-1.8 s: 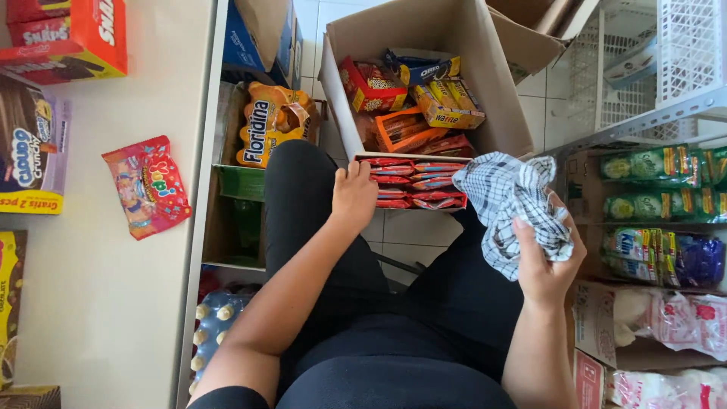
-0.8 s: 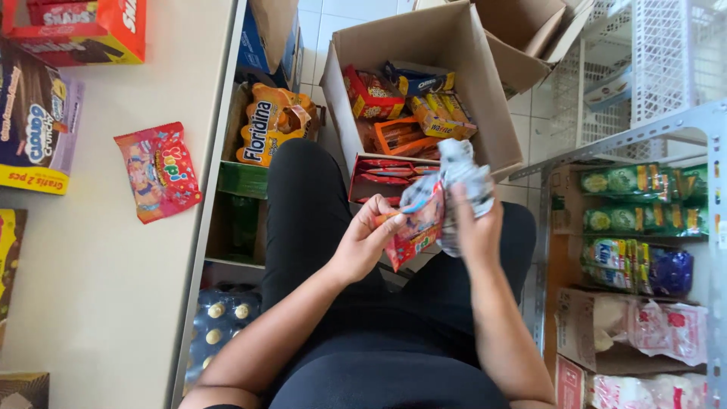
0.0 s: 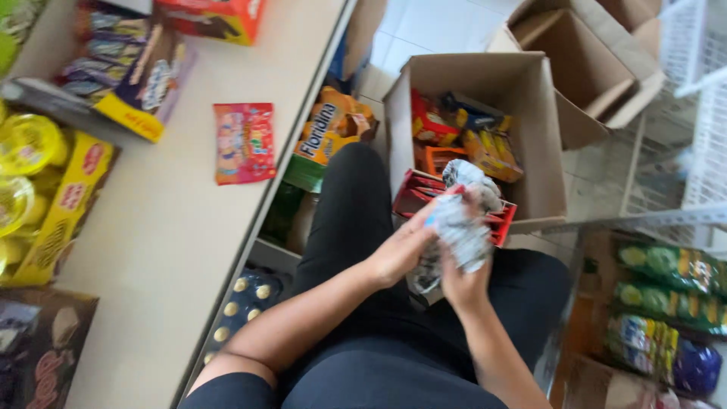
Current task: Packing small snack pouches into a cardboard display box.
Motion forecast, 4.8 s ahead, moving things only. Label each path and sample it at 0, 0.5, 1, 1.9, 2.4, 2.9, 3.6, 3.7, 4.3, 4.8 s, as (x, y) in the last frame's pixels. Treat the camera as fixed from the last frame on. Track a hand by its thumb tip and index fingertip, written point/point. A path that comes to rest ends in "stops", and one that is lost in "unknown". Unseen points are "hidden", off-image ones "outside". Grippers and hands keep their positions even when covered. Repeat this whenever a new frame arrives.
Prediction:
checkered cloth: (460, 225) (393, 288) (605, 262) (567, 254) (493, 233) (440, 218) (492, 228) (473, 233) (488, 241) (613, 261)
red Yupi candy pouch: (445, 207) (330, 147) (253, 137) stops
red Yupi candy pouch: hidden hidden hidden hidden (453, 210) (419, 195) (445, 218) (429, 221) (217, 121) (215, 140)
left hand: (441, 222)/(453, 188) (320, 149)/(311, 109) (299, 132)/(296, 100) (444, 230)/(441, 224) (449, 202)/(450, 208) (415, 200)/(421, 202) (446, 244)/(430, 191) (447, 259)/(427, 196) (240, 123)/(166, 78) (238, 99)/(183, 79)
right hand: (441, 239)/(453, 204) (407, 315)/(396, 280) (598, 281)/(633, 254) (575, 272)/(590, 262) (491, 253)/(501, 233) (437, 239)/(443, 211) (458, 246)/(478, 212) (473, 252)/(480, 218) (501, 257)/(511, 249) (623, 285)/(668, 265)

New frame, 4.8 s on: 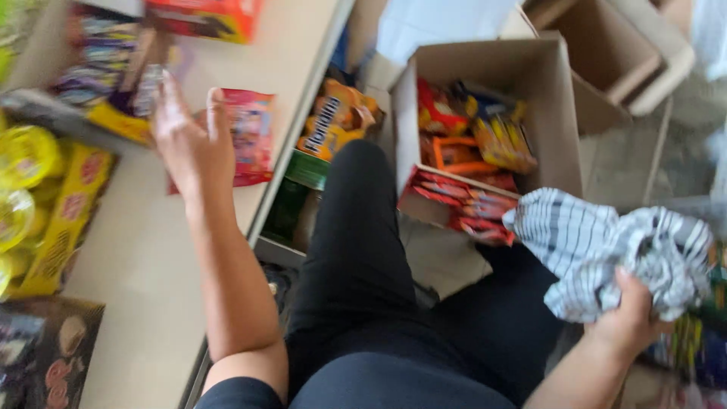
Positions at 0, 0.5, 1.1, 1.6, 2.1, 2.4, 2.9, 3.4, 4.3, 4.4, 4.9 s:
checkered cloth: (613, 252) (616, 264) (589, 262) (472, 197) (442, 226) (487, 215) (469, 204) (445, 232) (454, 226) (461, 218) (594, 228)
red Yupi candy pouch: (191, 142) (189, 158) stops
red Yupi candy pouch: hidden hidden (451, 210) (439, 237) (427, 191) (432, 216) (434, 222) (418, 192) (445, 188) (423, 181) (248, 121)
left hand: (224, 96)/(167, 77) (430, 207)/(434, 199) (434, 206)/(429, 201) (437, 223)/(456, 211) (412, 190)/(441, 178) (424, 192)/(440, 171) (426, 206)/(448, 198) (418, 196)/(446, 204) (439, 237)/(444, 220) (424, 225)/(439, 226) (263, 164)/(256, 132)
right hand: (624, 277)/(671, 256) (624, 282)/(668, 263) (582, 277)/(615, 253) (466, 210)/(486, 174) (423, 264)/(422, 237) (484, 239)/(488, 225) (460, 217)/(470, 197) (443, 259)/(450, 226) (451, 223)/(469, 208) (443, 233)/(457, 207) (614, 236)/(654, 217)

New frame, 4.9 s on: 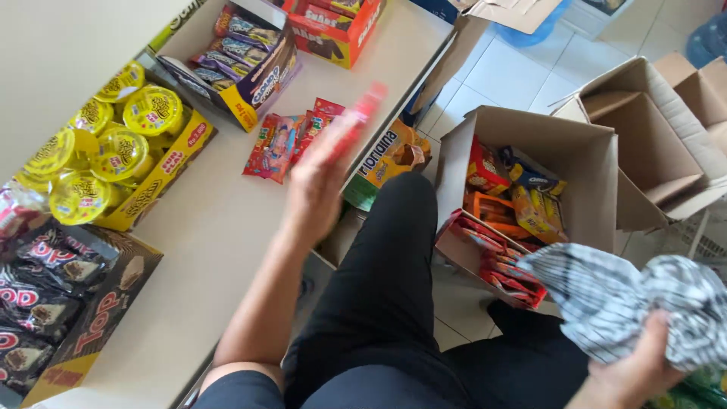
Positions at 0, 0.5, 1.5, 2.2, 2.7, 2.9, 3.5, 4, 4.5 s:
checkered cloth: (630, 304) (623, 309) (623, 321) (664, 366) (591, 309) (499, 266) (549, 273) (456, 312) (443, 274)
red Yupi candy pouch: (357, 119) (267, 122) (306, 94) (298, 97) stops
red Yupi candy pouch: hidden hidden hidden hidden (489, 231) (490, 239) (490, 261) (482, 241) (457, 226)
left hand: (352, 159)/(356, 131) (263, 149)/(274, 124) (318, 118)/(304, 93) (458, 225)/(457, 220) (473, 212)/(466, 214) (476, 247)/(476, 235) (467, 232)/(464, 230) (467, 219)/(479, 203) (439, 220)/(456, 207)
right hand: (651, 316)/(694, 309) (645, 322)/(676, 315) (640, 328)/(681, 317) (673, 373)/(709, 369) (583, 316)/(617, 308) (475, 277)/(513, 249) (536, 274)/(551, 261) (452, 321)/(464, 306) (434, 300)/(440, 262)

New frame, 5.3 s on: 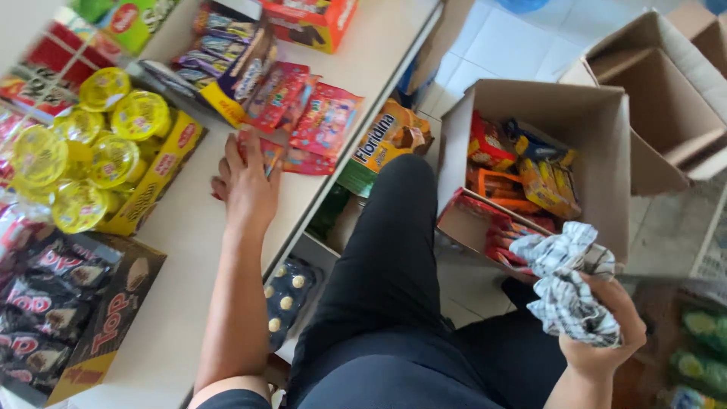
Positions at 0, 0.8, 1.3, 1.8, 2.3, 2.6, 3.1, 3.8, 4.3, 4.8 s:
checkered cloth: (570, 284) (643, 313) (633, 316) (627, 300) (544, 262) (537, 238) (478, 291) (557, 249) (469, 233) (463, 215)
red Yupi candy pouch: hidden hidden hidden (535, 202) (491, 256) (475, 249) (468, 222) (493, 238) (479, 200) (407, 180)
left hand: (277, 168)/(253, 136) (452, 211)/(462, 203) (473, 209)/(479, 205) (497, 209)/(499, 200) (483, 237)/(499, 239) (469, 220)/(497, 230) (448, 197)/(468, 190) (487, 228)/(480, 197) (436, 221)/(459, 213) (439, 206)/(459, 199)
right hand: (576, 292)/(586, 280) (633, 326)/(668, 324) (623, 325)/(659, 317) (616, 302)/(633, 292) (532, 256)/(537, 242) (522, 261)/(551, 235) (478, 312)/(480, 281) (512, 251)/(533, 235) (458, 248)/(478, 211) (442, 245)/(450, 202)

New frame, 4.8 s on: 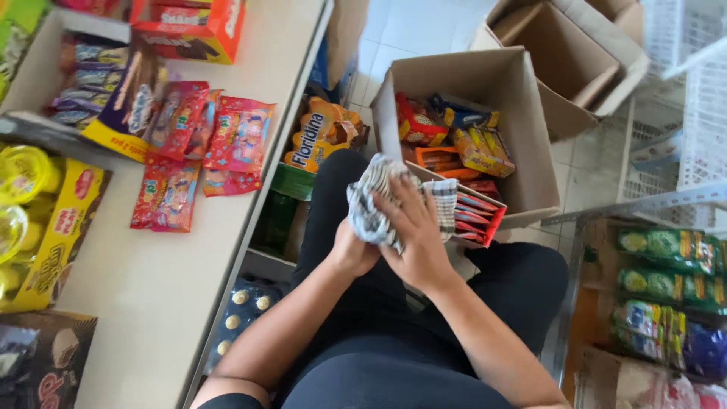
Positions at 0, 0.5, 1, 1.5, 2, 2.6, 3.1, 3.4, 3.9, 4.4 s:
checkered cloth: (392, 204) (430, 235) (512, 231) (592, 241) (574, 250) (561, 246) (491, 239) (503, 236) (442, 223) (492, 208)
red Yupi candy pouch: (331, 181) (227, 177) (161, 179) (164, 200) stops
red Yupi candy pouch: hidden hidden hidden hidden hidden (483, 224) (463, 245) (468, 241) (469, 189) (446, 224)
left hand: (371, 199)/(391, 187) (205, 186)/(221, 167) (194, 168)/(146, 160) (360, 184)/(365, 168) (441, 231)/(447, 227) (440, 217)/(440, 213) (441, 219)/(454, 221) (440, 217)/(455, 207) (432, 230)/(436, 205) (409, 210)/(428, 187)
right hand: (380, 237)/(374, 195) (441, 255)/(441, 234) (520, 236)/(529, 218) (597, 246)/(616, 237) (579, 257)/(600, 238) (562, 247)/(566, 239) (484, 237)/(483, 232) (496, 230)/(494, 221) (428, 239)/(442, 205) (493, 207)/(492, 193)

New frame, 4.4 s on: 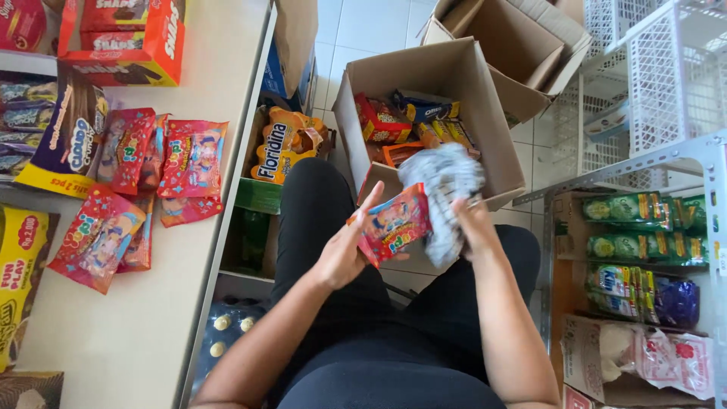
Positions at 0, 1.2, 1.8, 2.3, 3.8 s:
checkered cloth: (449, 195) (337, 266) (515, 198) (543, 207) (440, 223)
red Yupi candy pouch: (394, 224) (302, 216) (79, 194) (80, 214) (80, 214)
left hand: (362, 211)/(381, 183) (271, 199)/(287, 170) (126, 194)/(32, 170) (362, 198)/(363, 186) (375, 208)/(386, 183)
right hand: (449, 194)/(448, 180) (346, 310)/(319, 301) (501, 214)/(514, 200) (537, 217)/(568, 198) (426, 250)/(443, 214)

